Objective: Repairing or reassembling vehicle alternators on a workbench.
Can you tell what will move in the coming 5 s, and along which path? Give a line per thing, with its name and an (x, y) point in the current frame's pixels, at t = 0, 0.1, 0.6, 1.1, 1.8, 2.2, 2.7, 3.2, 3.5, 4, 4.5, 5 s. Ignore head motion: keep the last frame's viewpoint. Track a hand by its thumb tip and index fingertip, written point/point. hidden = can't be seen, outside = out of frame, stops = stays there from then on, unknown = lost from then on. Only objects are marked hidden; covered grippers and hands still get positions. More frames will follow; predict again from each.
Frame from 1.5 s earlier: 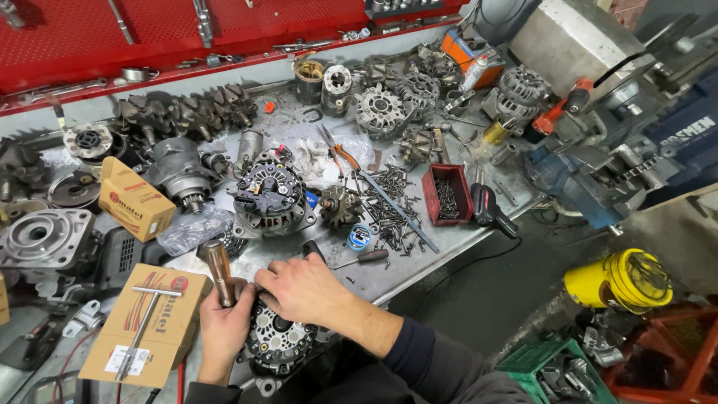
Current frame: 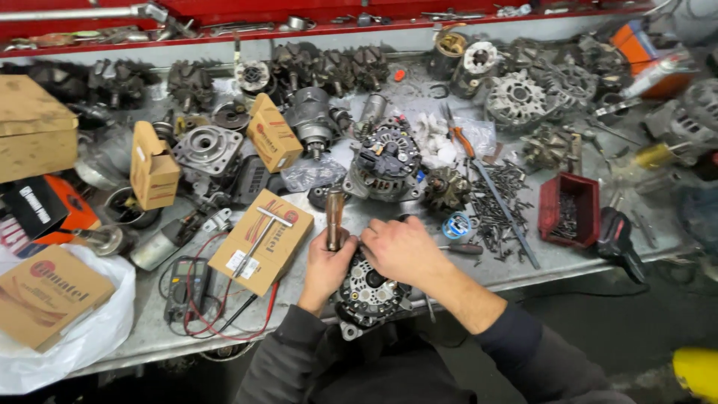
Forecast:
screwdriver with amber-brown handle: (334, 219) (335, 219) (322, 220) (397, 227) (500, 237) (492, 259) (456, 272) (463, 282) (487, 278) (504, 252) (472, 280) (334, 321)
left hand: (355, 238)/(349, 243) (354, 239)/(347, 243) (346, 239)/(341, 240) (410, 293)/(404, 287) (530, 250)/(517, 246) (549, 267)/(533, 266) (510, 295)/(498, 291) (502, 296)/(493, 299) (524, 292)/(516, 297) (548, 268)/(535, 259) (535, 296)/(504, 301) (389, 307)/(377, 331)
right hand: (366, 252)/(373, 243) (367, 248)/(377, 244) (370, 252)/(375, 243) (621, 178)/(621, 179) (590, 193)/(592, 192) (574, 250)/(586, 238) (519, 279)/(517, 270) (580, 201)/(578, 201) (568, 206)/(565, 208) (580, 226)/(593, 218) (551, 289)/(565, 277) (420, 243)/(415, 230)

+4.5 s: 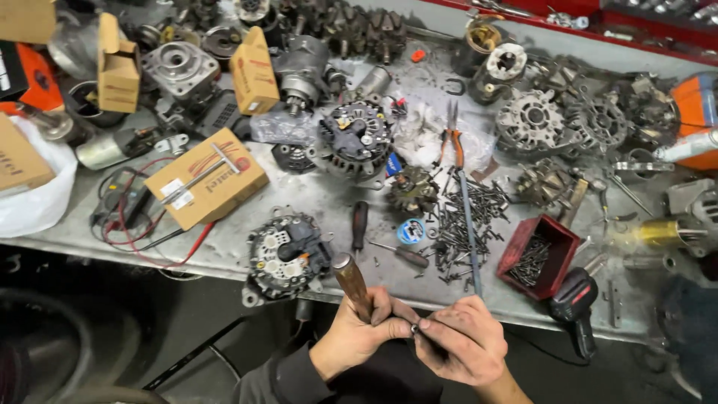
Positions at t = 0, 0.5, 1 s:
screwdriver with amber-brown handle: (353, 287) (194, 278) (231, 219)
left hand: (408, 327)/(375, 321) (257, 283)/(234, 303) (263, 240)/(258, 244)
right hand: (416, 327)/(428, 320) (319, 231)/(320, 216) (311, 211)/(312, 207)

